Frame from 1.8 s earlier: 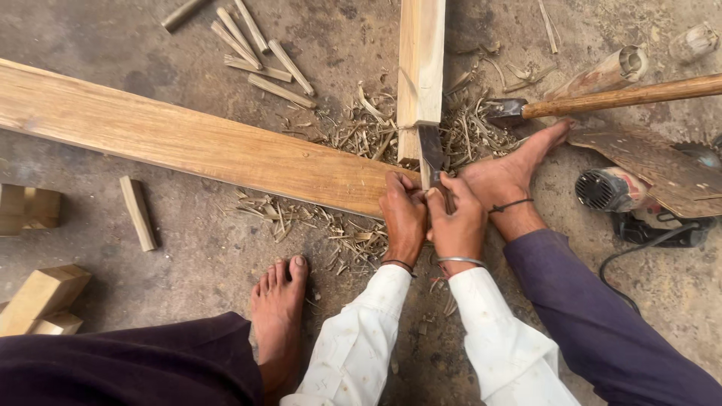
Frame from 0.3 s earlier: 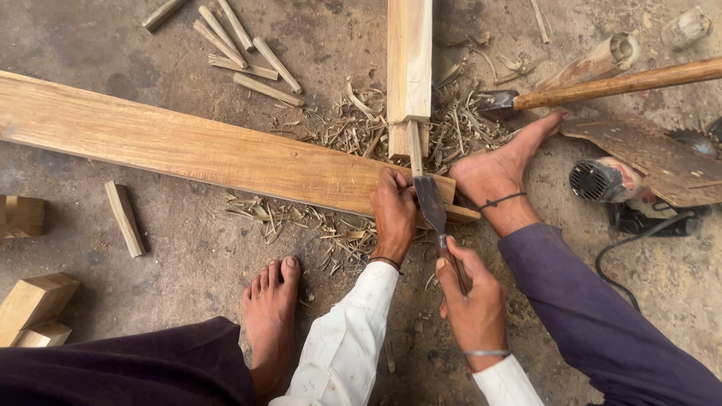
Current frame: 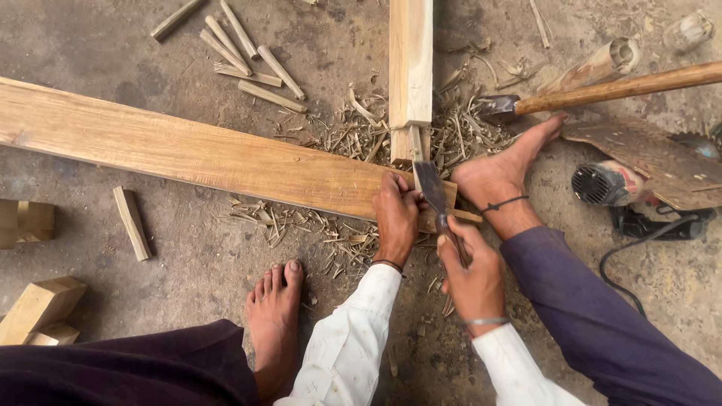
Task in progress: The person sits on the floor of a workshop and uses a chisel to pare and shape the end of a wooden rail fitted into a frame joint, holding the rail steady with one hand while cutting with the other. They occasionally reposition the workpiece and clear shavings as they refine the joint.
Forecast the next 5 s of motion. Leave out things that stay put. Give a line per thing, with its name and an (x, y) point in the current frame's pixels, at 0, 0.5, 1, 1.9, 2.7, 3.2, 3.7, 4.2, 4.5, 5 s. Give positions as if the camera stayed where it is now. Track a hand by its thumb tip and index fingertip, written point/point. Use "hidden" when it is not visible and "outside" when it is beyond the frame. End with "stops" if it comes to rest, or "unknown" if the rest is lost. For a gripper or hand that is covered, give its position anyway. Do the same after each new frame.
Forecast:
wide chisel with wooden handle: (441, 215) (438, 218) (441, 229) (437, 193) (434, 181) (439, 210) (439, 209) (435, 210) (434, 211) (437, 226)
left hand: (410, 190)/(406, 191) (408, 189)/(408, 189) (407, 191)/(406, 188) (408, 194)/(409, 188) (409, 189)/(409, 178) (408, 181)/(411, 176) (406, 181)/(422, 179) (406, 181)/(419, 181) (418, 183)/(424, 180) (410, 190)/(421, 198)
right hand: (439, 243)/(444, 220) (439, 249)/(442, 227) (442, 253)/(444, 231) (435, 216)/(441, 197) (436, 197)/(439, 180) (446, 231)/(447, 214) (443, 234)/(444, 216) (440, 235)/(445, 214) (437, 232)/(442, 211) (439, 254)/(443, 233)

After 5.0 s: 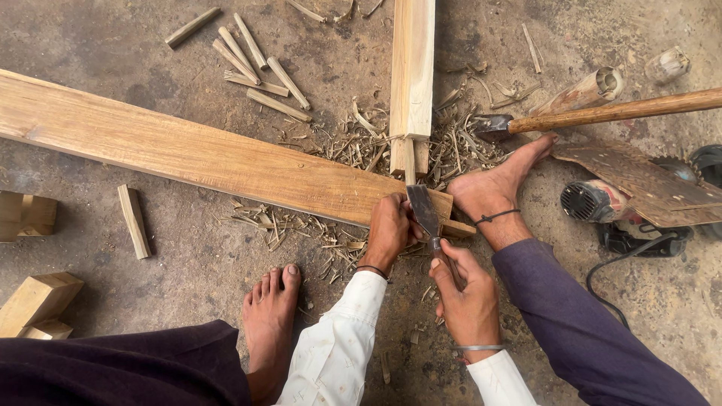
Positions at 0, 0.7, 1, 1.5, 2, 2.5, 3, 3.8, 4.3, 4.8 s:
wide chisel with wooden handle: (433, 237) (435, 242) (436, 246) (435, 240) (432, 225) (429, 215) (428, 214) (430, 201) (419, 188) (448, 219)
right hand: (434, 264)/(438, 244) (437, 277)/(441, 255) (436, 279)/(440, 255) (438, 269)/(441, 250) (439, 252)/(442, 233) (430, 236)/(435, 217) (433, 235)/(438, 216) (434, 210)/(433, 199) (426, 206)/(423, 195) (452, 240)/(457, 221)

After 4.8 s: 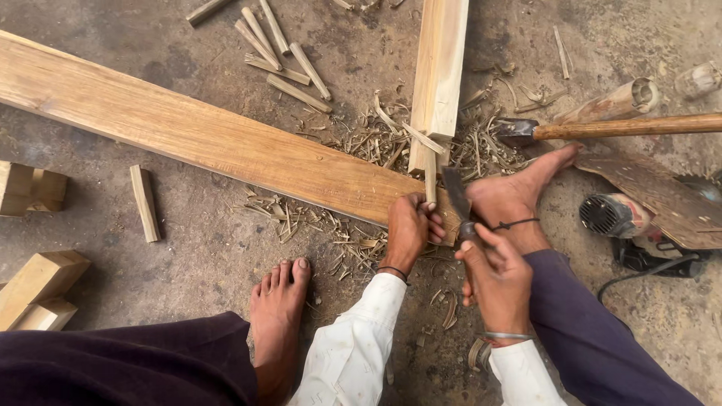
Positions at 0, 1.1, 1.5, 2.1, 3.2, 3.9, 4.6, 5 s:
wide chisel with wooden handle: (465, 222) (447, 230) (442, 190) (450, 238) (450, 229) (445, 185) (439, 184) (437, 172)
small wooden peg: (431, 177) (427, 172) (426, 179) (429, 165) (427, 167) (426, 172) (424, 169) (419, 163)
left hand: (428, 204)/(438, 208) (420, 207)/(435, 209) (419, 204)/(432, 209) (423, 206)/(436, 211) (425, 204)/(436, 212) (428, 200)/(438, 210) (423, 199)/(419, 179) (419, 192)/(421, 171)
right hand: (467, 244)/(474, 225) (449, 260)/(452, 242) (441, 213)/(444, 198) (450, 253)/(452, 235) (450, 236)/(451, 222) (441, 197)/(444, 186) (434, 207)/(441, 193) (454, 186)/(437, 184)

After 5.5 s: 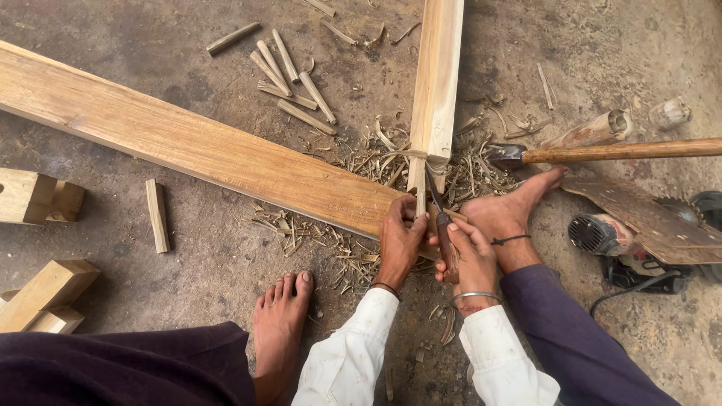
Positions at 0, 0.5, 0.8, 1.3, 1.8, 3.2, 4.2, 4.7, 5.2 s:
wide chisel with wooden handle: (441, 214) (437, 199) (441, 196) (462, 215) (447, 230) (450, 256) (449, 259) (450, 247) (449, 253)
left hand: (425, 215)/(414, 199) (418, 210)/(414, 204) (422, 213)/(416, 204) (421, 211)/(420, 205) (426, 219)/(422, 208) (422, 223)/(421, 220) stops
right hand: (453, 227)/(448, 218) (439, 209)/(440, 205) (452, 207)/(448, 203) (468, 232)/(467, 221) (452, 254)/(456, 237) (451, 290)/(455, 274) (449, 288)/(455, 270) (448, 276)/(453, 260) (449, 281)/(454, 265)

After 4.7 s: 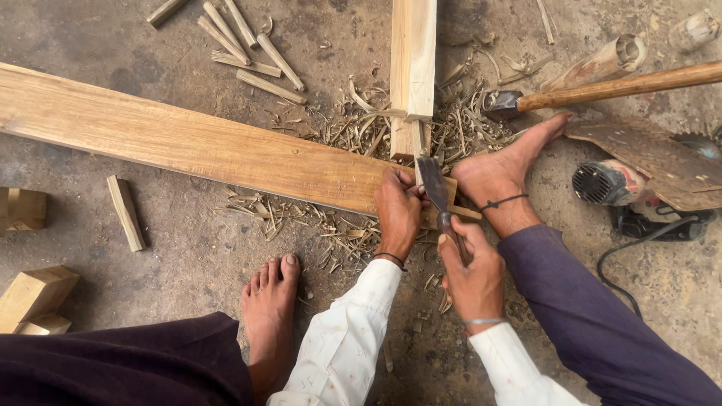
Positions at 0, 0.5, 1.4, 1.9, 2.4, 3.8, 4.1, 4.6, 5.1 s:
wide chisel with wooden handle: (442, 211) (443, 218) (439, 190) (445, 213) (440, 196) (436, 169) (439, 167) (439, 193) (441, 201)
left hand: (415, 187)/(411, 184) (412, 188)/(408, 183) (415, 186)/(412, 183) (416, 189)/(413, 183) (417, 190)/(414, 185) (418, 186)/(411, 182) (417, 183)/(413, 176) (418, 178)/(424, 167) (418, 182)/(415, 173)
right hand: (441, 243)/(447, 224) (444, 247)/(449, 230) (435, 217)/(440, 205) (444, 228)/(449, 211) (442, 228)/(447, 212) (435, 193)/(439, 183) (439, 181)/(439, 171) (445, 213)/(447, 202) (445, 222)/(446, 207)

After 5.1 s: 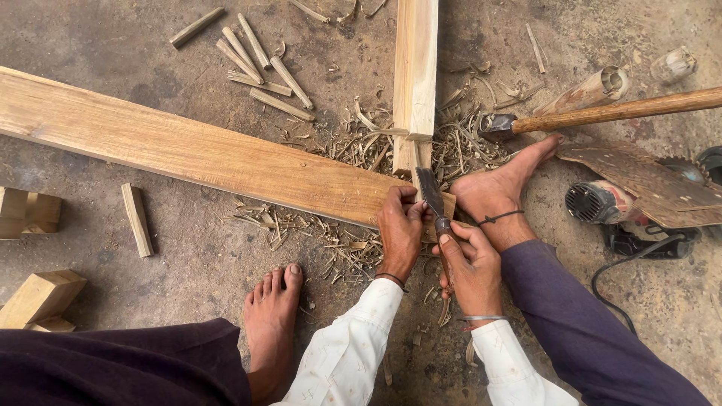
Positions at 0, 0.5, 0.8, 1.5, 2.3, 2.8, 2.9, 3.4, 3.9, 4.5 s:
wide chisel with wooden handle: (440, 218) (444, 221) (437, 224) (440, 237) (438, 228) (437, 231) (433, 207) (434, 201) (432, 206) (434, 186)
right hand: (444, 237)/(445, 224) (447, 244)/(451, 230) (441, 246)/(445, 232) (445, 266)/(447, 253) (436, 253)/(438, 240) (438, 242)/(439, 231) (435, 233)/(438, 226) (433, 223)/(435, 215) (432, 221)/(434, 212) (434, 199)/(438, 190)

